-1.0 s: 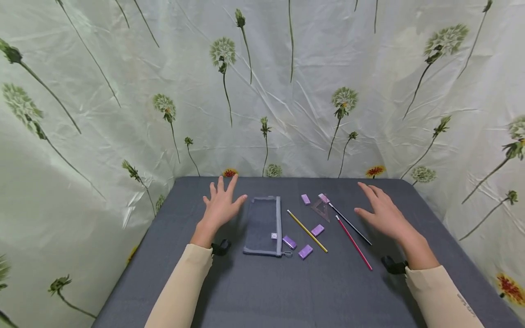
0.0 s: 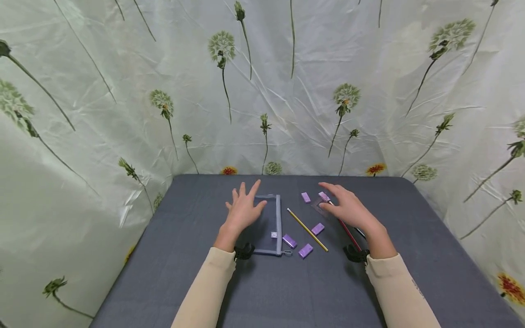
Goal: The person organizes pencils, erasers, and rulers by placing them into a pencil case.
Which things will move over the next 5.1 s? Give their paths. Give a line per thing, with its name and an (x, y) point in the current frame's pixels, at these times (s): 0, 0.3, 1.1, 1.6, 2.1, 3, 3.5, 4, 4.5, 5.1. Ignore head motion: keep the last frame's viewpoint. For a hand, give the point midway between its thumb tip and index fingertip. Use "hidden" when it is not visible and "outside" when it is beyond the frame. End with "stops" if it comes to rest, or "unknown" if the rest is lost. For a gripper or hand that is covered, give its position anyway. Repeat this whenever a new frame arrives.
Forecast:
gray mesh pencil case: (267, 227) (267, 227) (267, 227) (265, 216) (266, 216) (276, 222) (275, 219) (270, 216) (267, 214) (257, 215)
yellow pencil: (308, 230) (308, 230) (308, 230) (306, 231) (306, 234) (310, 235) (311, 227) (304, 220) (297, 215) (273, 205)
left hand: (261, 192) (273, 201) unknown
right hand: (318, 195) (309, 203) (297, 224) (296, 228) (295, 230) (300, 234) (302, 223) (297, 216) (288, 208) (266, 198)

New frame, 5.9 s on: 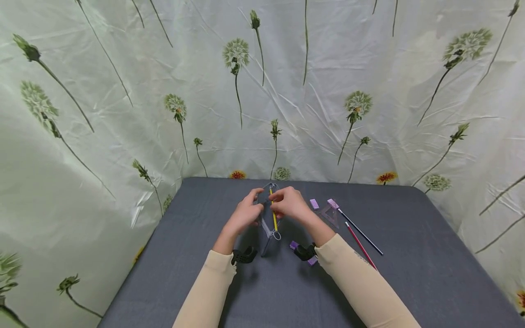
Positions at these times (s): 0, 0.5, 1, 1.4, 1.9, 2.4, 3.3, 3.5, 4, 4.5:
yellow pencil: (273, 210) (271, 211) (270, 212) (269, 214) (265, 213) stops
right hand: (267, 205) (266, 206) (265, 207) (263, 209) (263, 209) (268, 204) (309, 207) (317, 211) (337, 224) (349, 232)

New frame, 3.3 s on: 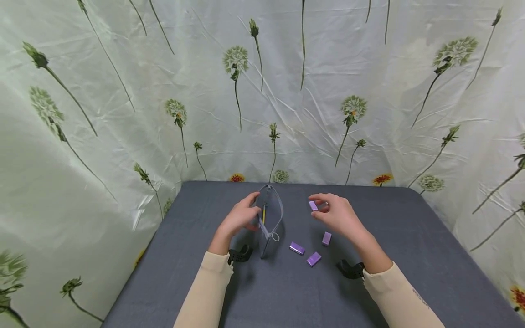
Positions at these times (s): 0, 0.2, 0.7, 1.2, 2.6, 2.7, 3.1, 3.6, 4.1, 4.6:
red pencil: (363, 250) (363, 250) (363, 250) (363, 250) (361, 254) (360, 254) (359, 253) (360, 250) (357, 244) (353, 240)
right hand: (308, 208) (316, 211) (336, 224) (347, 232) (352, 246) (352, 247) (352, 247) (354, 245) (352, 239) (347, 234)

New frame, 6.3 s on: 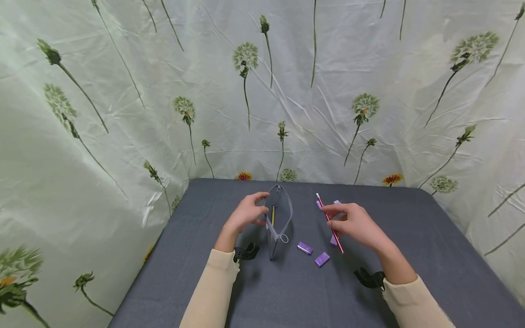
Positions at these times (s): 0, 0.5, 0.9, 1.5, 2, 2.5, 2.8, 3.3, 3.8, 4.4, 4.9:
red pencil: (331, 223) (313, 219) (302, 215) (289, 212) (284, 211) (282, 212) (280, 213) (281, 214) (275, 216) stops
right hand: (323, 219) (305, 214) (295, 210) (282, 209) (277, 207) (274, 207) (274, 208) (275, 211) (281, 204) (309, 198) (333, 203)

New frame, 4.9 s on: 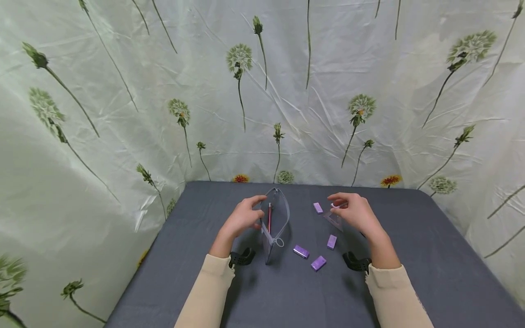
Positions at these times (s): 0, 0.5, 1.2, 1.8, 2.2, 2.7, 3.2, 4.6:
dark blue pencil: (360, 238) (360, 238) (367, 233) (369, 233) (367, 232) (369, 231) (370, 222) (337, 210)
right hand: (329, 206) (347, 213) (362, 230) (363, 234) (362, 234) (362, 231) (363, 218) (333, 206)

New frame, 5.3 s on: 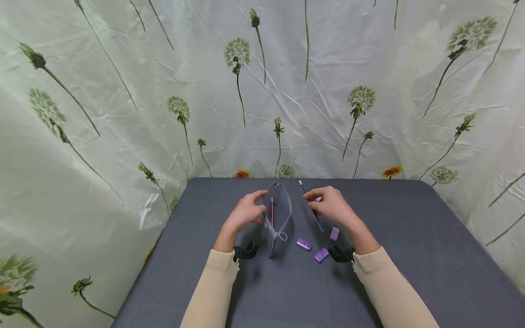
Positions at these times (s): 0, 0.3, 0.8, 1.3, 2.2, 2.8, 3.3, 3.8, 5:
dark blue pencil: (311, 206) (297, 207) (283, 208) (275, 209) (275, 212) stops
right hand: (305, 202) (290, 203) (275, 205) (269, 204) (270, 202) (305, 189) (331, 191) (337, 197) (335, 206)

